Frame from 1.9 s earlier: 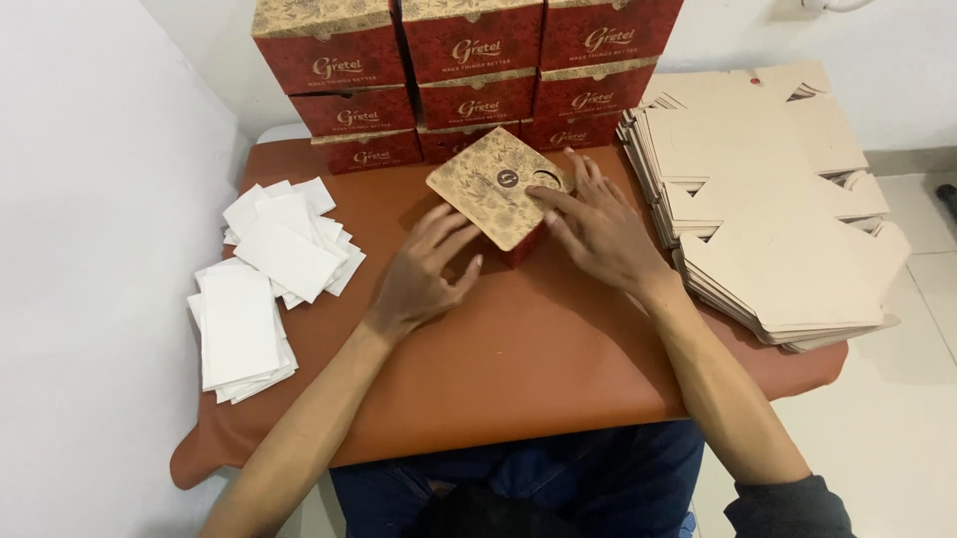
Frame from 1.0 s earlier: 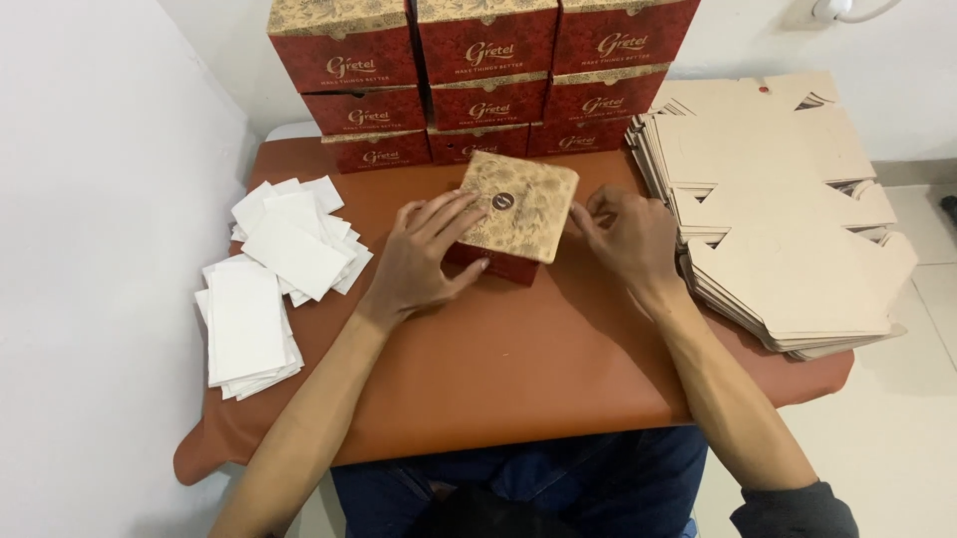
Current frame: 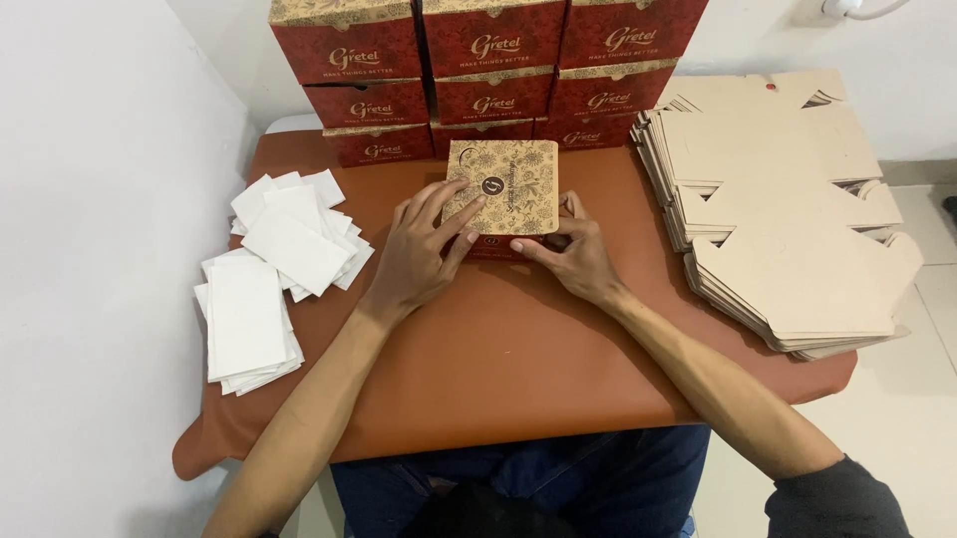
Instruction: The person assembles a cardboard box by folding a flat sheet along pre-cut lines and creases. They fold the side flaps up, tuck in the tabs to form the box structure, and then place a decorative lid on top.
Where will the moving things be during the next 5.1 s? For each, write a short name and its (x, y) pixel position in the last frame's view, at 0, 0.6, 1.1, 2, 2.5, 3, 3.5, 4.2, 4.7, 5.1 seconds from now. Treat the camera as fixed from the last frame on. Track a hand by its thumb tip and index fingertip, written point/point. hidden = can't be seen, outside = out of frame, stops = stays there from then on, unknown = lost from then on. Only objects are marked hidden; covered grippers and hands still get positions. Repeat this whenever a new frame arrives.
red box with tan floral lid: (502, 196) (503, 196) (503, 198) (505, 200) (488, 209) (478, 203) (471, 210) (468, 207) stops
left hand: (475, 231)/(488, 197) (475, 231)/(488, 198) (472, 232)/(487, 199) (469, 231)/(488, 200) (494, 268)/(473, 206) (485, 245)/(488, 209) (519, 243)/(516, 213) (510, 233)/(513, 213) stops
right hand: (506, 241)/(540, 252) (517, 241)/(531, 233) (556, 231)/(557, 234) (545, 233)/(551, 244) (536, 237)/(535, 225) (538, 237)/(534, 208) (509, 257)/(518, 226) (518, 249)/(518, 220) (517, 248)/(515, 221) (514, 245)/(511, 217)

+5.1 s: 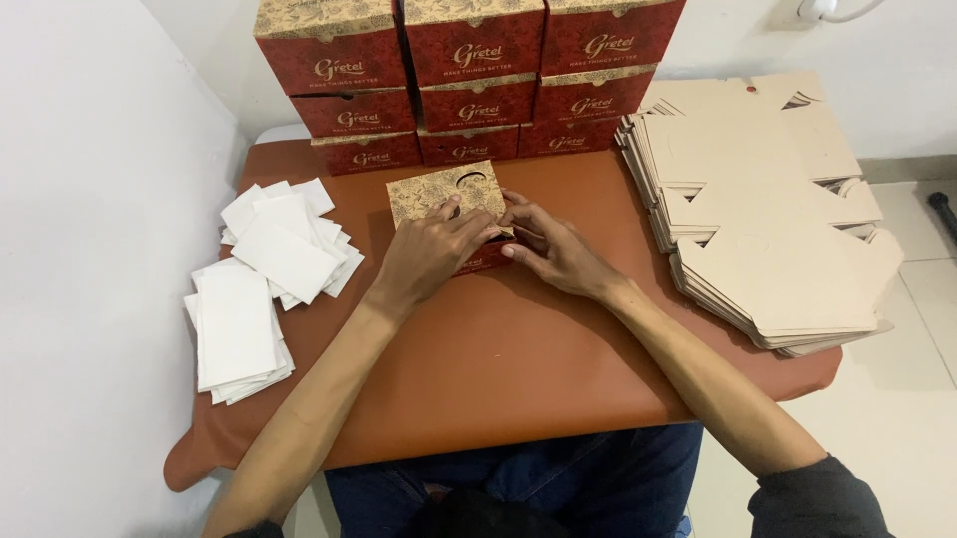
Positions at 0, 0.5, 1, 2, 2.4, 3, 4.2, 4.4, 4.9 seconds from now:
left hand: (495, 233)/(494, 218) (494, 237)/(491, 224) (479, 245)/(492, 225) (468, 246)/(487, 221) (453, 287)/(469, 224) (447, 271)/(465, 238) (417, 274)/(417, 208) (416, 269)/(415, 209) (410, 269)/(404, 207)
right hand: (500, 249)/(496, 221) (503, 249)/(496, 223) (511, 239)/(517, 230) (512, 234)/(513, 199) (505, 240)/(491, 230) (506, 251)/(491, 243) (501, 251)/(483, 229) (499, 251)/(483, 228) (493, 254)/(477, 235)

